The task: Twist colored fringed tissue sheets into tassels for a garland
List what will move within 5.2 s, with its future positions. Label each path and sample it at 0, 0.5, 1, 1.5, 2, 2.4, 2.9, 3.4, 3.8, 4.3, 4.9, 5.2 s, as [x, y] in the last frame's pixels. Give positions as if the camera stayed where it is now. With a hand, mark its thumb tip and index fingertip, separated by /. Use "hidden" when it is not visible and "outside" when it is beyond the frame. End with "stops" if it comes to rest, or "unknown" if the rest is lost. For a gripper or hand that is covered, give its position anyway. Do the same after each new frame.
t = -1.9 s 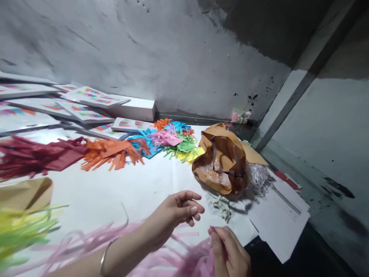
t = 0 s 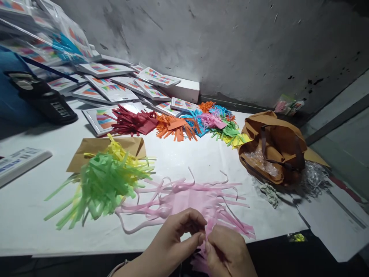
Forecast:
pink tissue tassel: [203, 254] [203, 252] [202, 252] [201, 251] [202, 250] [201, 247] [196, 244] [187, 227] [106, 181] [117, 181] stops
thin gold twist tie: [205, 236] [203, 232] [202, 233] [201, 230] [202, 227] [201, 225] [198, 225] hidden hidden hidden hidden hidden
left hand: [205, 235]/[205, 229] [204, 233]/[202, 228] [199, 232]/[201, 230] [202, 230]/[200, 230] [203, 227]/[200, 222] [197, 228]/[200, 222] [186, 229]/[199, 223] [156, 210]/[162, 214] [138, 185]/[145, 178] [177, 215]/[184, 198] [172, 212]/[179, 216] [173, 201]/[174, 208]
right hand: [210, 238]/[211, 256] [205, 238]/[203, 248] [205, 238]/[202, 246] [205, 236]/[201, 242] [204, 234]/[199, 242] [206, 231]/[201, 237] [206, 230]/[201, 236] unknown

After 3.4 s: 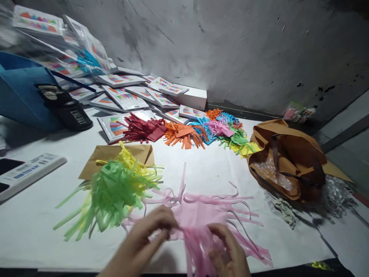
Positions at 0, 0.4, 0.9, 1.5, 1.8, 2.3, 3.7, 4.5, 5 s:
pink tissue tassel: [197, 246] [118, 191] [125, 194] stops
pink fringed tissue sheet: [202, 214] [202, 214] [202, 222] [197, 221] [197, 220] [198, 218] [196, 223] [198, 225] [194, 225]
left hand: [166, 227]/[172, 232] [148, 197]/[155, 189] [185, 231]/[193, 212] [180, 227]/[187, 232] [181, 213]/[181, 222] [189, 224]/[192, 213] [182, 223]/[190, 225] [182, 222]/[188, 226] [187, 221]/[191, 229]

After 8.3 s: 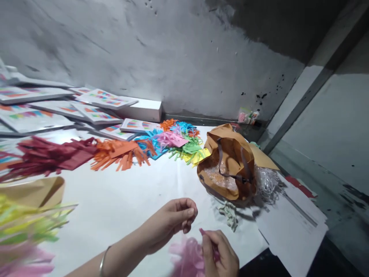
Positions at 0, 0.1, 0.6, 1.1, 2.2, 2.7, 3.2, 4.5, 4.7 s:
pink fringed tissue sheet: hidden [192, 260] outside outside [142, 275] [18, 257] outside hidden hidden
left hand: [200, 212]/[195, 216] [192, 223]/[189, 228] [124, 276]/outside outside outside outside [149, 163]/[149, 159] [152, 152]/[153, 148] [151, 152]/[152, 149]

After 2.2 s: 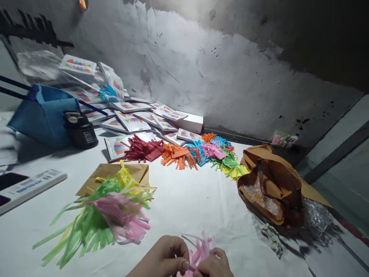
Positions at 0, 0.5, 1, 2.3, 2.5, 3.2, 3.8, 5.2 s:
pink fringed tissue sheet: [199, 255] [131, 209] [128, 202] stops
blue fringed tissue sheet: hidden hidden hidden hidden hidden [206, 156] [207, 157] [237, 176]
left hand: [191, 271]/[187, 271] [128, 173]/[133, 170] [200, 166]/[199, 162] [200, 157]/[201, 154] [200, 157]/[200, 155] [203, 161]/[204, 159] [204, 159]/[203, 157] [206, 154]/[205, 152]

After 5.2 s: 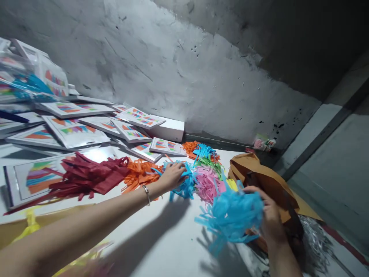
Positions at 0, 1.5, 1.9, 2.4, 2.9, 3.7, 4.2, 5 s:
blue fringed tissue sheet: [234, 214] outside outside outside outside outside outside outside
left hand: [189, 176]/[188, 172] outside unknown
right hand: [248, 199]/[246, 192] outside outside outside outside outside outside outside

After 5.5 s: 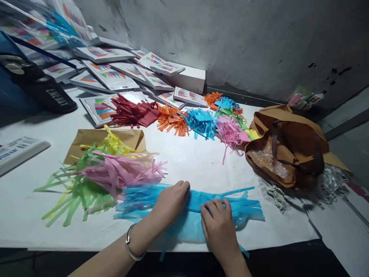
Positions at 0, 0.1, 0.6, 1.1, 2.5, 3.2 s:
left hand: [183, 191]/[187, 192] [186, 195]/[191, 190] [189, 210]/[190, 212] [183, 199]/[187, 205] [185, 208]/[187, 214] [186, 206]/[188, 210]
right hand: [203, 212]/[198, 208] [204, 210]/[200, 210] [209, 212]/[206, 210] [205, 207]/[207, 212] [208, 212]/[203, 212] [196, 210]/[195, 215]

